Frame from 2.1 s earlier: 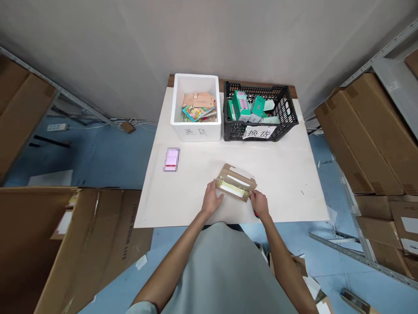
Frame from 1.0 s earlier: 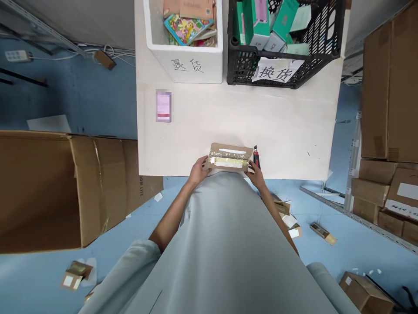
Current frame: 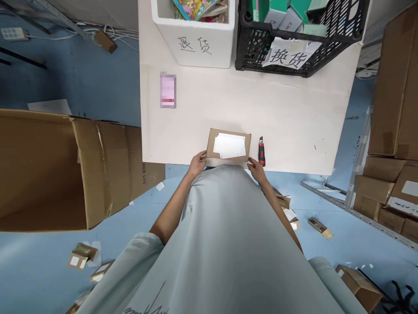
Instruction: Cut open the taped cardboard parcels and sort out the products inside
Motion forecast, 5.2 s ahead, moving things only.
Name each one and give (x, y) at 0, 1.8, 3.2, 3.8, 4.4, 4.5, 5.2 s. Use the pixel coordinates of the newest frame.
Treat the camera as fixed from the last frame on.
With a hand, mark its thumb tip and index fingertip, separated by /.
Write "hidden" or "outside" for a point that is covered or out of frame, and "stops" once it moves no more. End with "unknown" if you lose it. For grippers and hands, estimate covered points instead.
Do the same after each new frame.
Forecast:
red and black utility knife: (261, 152) (261, 152) (261, 152) (261, 152) (261, 148) (261, 149) (231, 146)
left hand: (206, 160)/(208, 150) (215, 163)/(218, 147) (208, 157)/(205, 155) (210, 144)/(209, 141) (209, 146)/(206, 140) (210, 146)/(210, 140) (213, 145)/(213, 140)

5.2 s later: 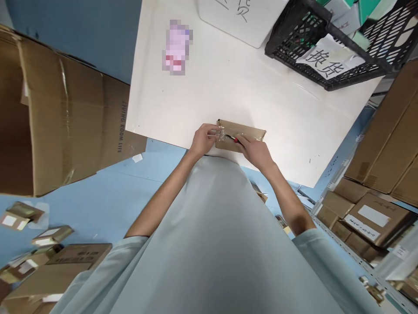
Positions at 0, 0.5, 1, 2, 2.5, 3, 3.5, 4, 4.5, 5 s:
red and black utility knife: (240, 143) (237, 137) (243, 140) (282, 153) (267, 159) (265, 156) (265, 156) (267, 155) (265, 159) (255, 163)
left hand: (218, 136)/(220, 129) (218, 135)/(221, 129) (219, 135)/(221, 129) (241, 141)/(247, 132) (254, 147)/(261, 138) (255, 147)/(262, 137) (255, 148)/(262, 138) (257, 147)/(263, 136) (257, 148)/(264, 136) (233, 129)/(236, 119)
right hand: (239, 144)/(234, 137) (238, 142)/(226, 132) (236, 142)/(232, 137) (274, 152)/(266, 149) (267, 159)/(266, 154) (255, 156)/(257, 152) (264, 158)/(260, 156) (267, 158)/(264, 156) (266, 161)/(265, 158) (253, 164)/(251, 161)

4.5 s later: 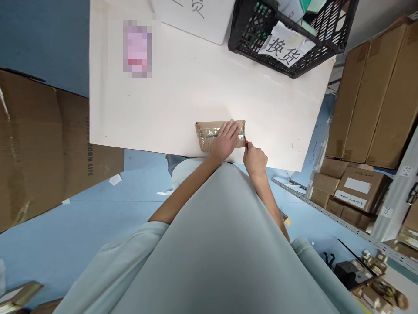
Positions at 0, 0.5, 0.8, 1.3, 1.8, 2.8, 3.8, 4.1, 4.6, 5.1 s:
small taped cardboard parcel: (221, 135) (225, 136) (223, 136) (222, 137) (221, 136) (222, 128) (223, 120) (223, 122) (221, 124) (224, 126)
red and black utility knife: (249, 147) (238, 151) (213, 145) (210, 151) (231, 144) (254, 135) (254, 135) (254, 135) (254, 135) (251, 141)
left hand: (238, 138)/(243, 125) (210, 122)/(212, 113) (198, 129)/(201, 124) (197, 127)/(200, 124) (197, 126)/(199, 123) (210, 137)/(214, 137) (233, 140)/(237, 136) (232, 141)/(234, 140) (229, 146)/(231, 140) (228, 150)/(244, 128)
right hand: (250, 149)/(249, 147) (237, 153)/(235, 151) (211, 145)/(210, 146) (212, 151)/(209, 155) (229, 145)/(224, 140) (237, 135)/(234, 126) (242, 130)/(236, 119) (238, 130)/(234, 118) (237, 135)/(236, 118) (247, 150)/(251, 144)

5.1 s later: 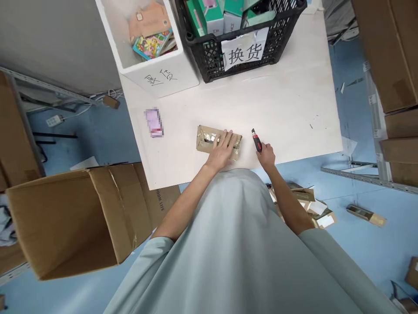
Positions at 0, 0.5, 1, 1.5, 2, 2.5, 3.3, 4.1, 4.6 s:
small taped cardboard parcel: (219, 143) (219, 143) (220, 143) (221, 143) (220, 144) (218, 144) (219, 145) (208, 137) (209, 137)
red and black utility knife: (257, 142) (257, 155) (248, 160) (246, 160) (251, 157) (251, 157) (265, 148) (260, 149) (260, 149)
left hand: (232, 161)/(237, 136) (233, 152)/(232, 150) (229, 152)/(230, 153) (229, 153)/(229, 155) (231, 153)/(225, 160) (224, 145)/(233, 134) (225, 148)/(228, 136) (222, 145)/(215, 122) (204, 143)/(191, 127)
right hand: (257, 152)/(260, 145) (254, 159)/(253, 157) (246, 164)/(244, 155) (245, 166)/(241, 157) (249, 161)/(246, 155) (249, 162)/(248, 154) (263, 155)/(267, 148) (246, 150)/(246, 145) (224, 144)/(222, 140)

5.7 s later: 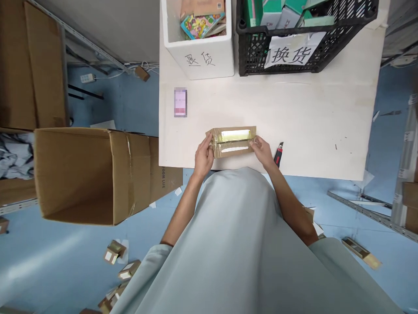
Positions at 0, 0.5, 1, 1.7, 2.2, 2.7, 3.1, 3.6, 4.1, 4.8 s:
small taped cardboard parcel: (233, 141) (243, 136) (243, 137) (244, 137) (245, 138) (244, 138) (243, 137) (244, 138) (246, 141) (250, 144)
red and black utility knife: (278, 156) (278, 156) (274, 149) (224, 145) (224, 158) (232, 144) (235, 136) (277, 126) (281, 139) (282, 152)
left hand: (214, 144)/(214, 133) (226, 142)/(225, 136) (226, 132)/(225, 129) (228, 134)/(227, 132) (227, 135)/(227, 132) (228, 138)/(227, 131) (227, 139)/(227, 131) (227, 139)/(227, 132) (254, 141)/(260, 134) (260, 147)/(267, 141)
right hand: (249, 140)/(248, 136) (273, 154)/(284, 149) (271, 154)/(272, 144) (228, 148)/(227, 142) (230, 162)/(231, 152) (243, 149)/(235, 143) (239, 145)/(233, 142) (283, 130)/(272, 129) (290, 147)/(275, 141) (283, 158)/(283, 148)

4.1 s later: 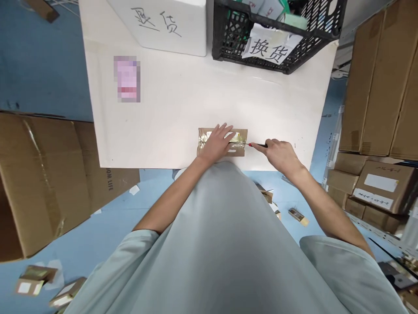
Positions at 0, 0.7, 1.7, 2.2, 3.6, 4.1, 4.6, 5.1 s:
small taped cardboard parcel: (222, 142) (226, 145) (226, 146) (228, 148) (212, 146) (211, 146) (207, 148) (206, 152)
red and black utility knife: (259, 145) (260, 158) (261, 172) (258, 152) (260, 162) stops
left hand: (230, 143)/(236, 135) (235, 148)/(242, 142) (234, 146)/(241, 140) (208, 147)/(203, 133) (187, 156)/(192, 142) (212, 163)/(215, 155) (212, 164)/(214, 166) (213, 175)/(208, 170)
right hand: (265, 152)/(251, 144) (258, 161)/(257, 150) (259, 173)/(260, 162) (257, 154)/(261, 144) (229, 126)/(228, 132) (231, 133)/(235, 127) (227, 138)/(226, 142) (227, 139)/(228, 138)

